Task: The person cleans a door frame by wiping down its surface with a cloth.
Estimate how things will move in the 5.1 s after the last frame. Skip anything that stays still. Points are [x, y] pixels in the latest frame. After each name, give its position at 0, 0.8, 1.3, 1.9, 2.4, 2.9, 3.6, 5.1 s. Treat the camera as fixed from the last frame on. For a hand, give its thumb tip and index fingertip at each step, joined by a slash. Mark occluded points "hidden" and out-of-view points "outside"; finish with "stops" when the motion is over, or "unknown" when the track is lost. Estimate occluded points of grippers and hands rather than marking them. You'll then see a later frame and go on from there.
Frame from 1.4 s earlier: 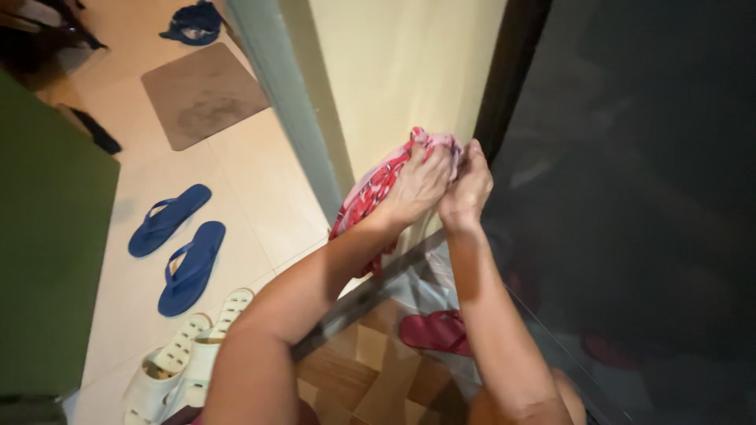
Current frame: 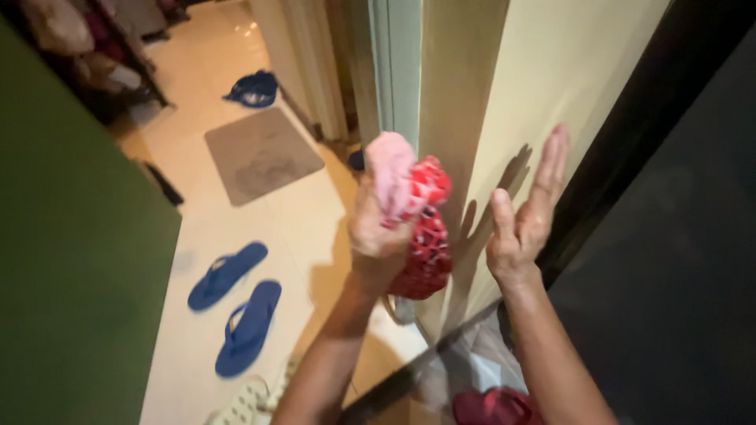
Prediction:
red and pink patterned cloth: [413, 215] [440, 95] [448, 93] [458, 96] [454, 76] [497, 97] [499, 67] [485, 89]
left hand: [415, 203]/[393, 169] outside outside outside outside outside outside outside
right hand: [493, 191]/[549, 139] [452, 175]/[514, 126] [452, 179]/[513, 132] [453, 186]/[516, 129] [454, 173]/[501, 127] [432, 184]/[499, 133] [460, 166]/[477, 136] [449, 172]/[511, 119]

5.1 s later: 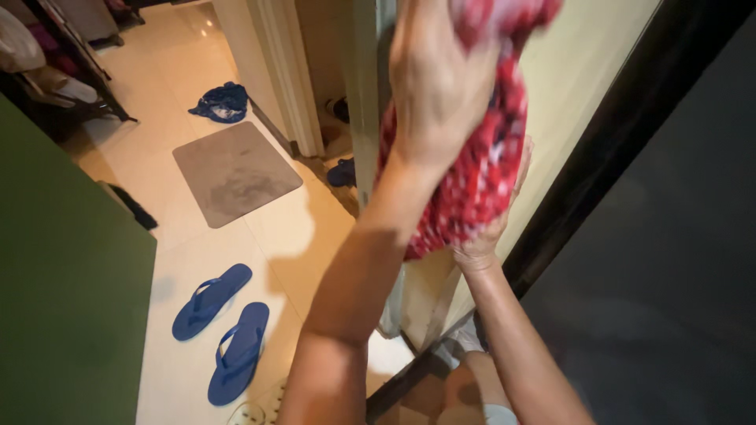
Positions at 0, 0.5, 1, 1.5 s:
red and pink patterned cloth: [482, 136] [462, 144] [439, 197] [443, 193]
left hand: [484, 34]/outside [461, 78]/[433, 27] [442, 143]/[422, 113] [459, 145]/[437, 103]
right hand: [444, 202]/[500, 152] [458, 184]/[504, 148] [474, 192]/[503, 149] [469, 196]/[501, 158]

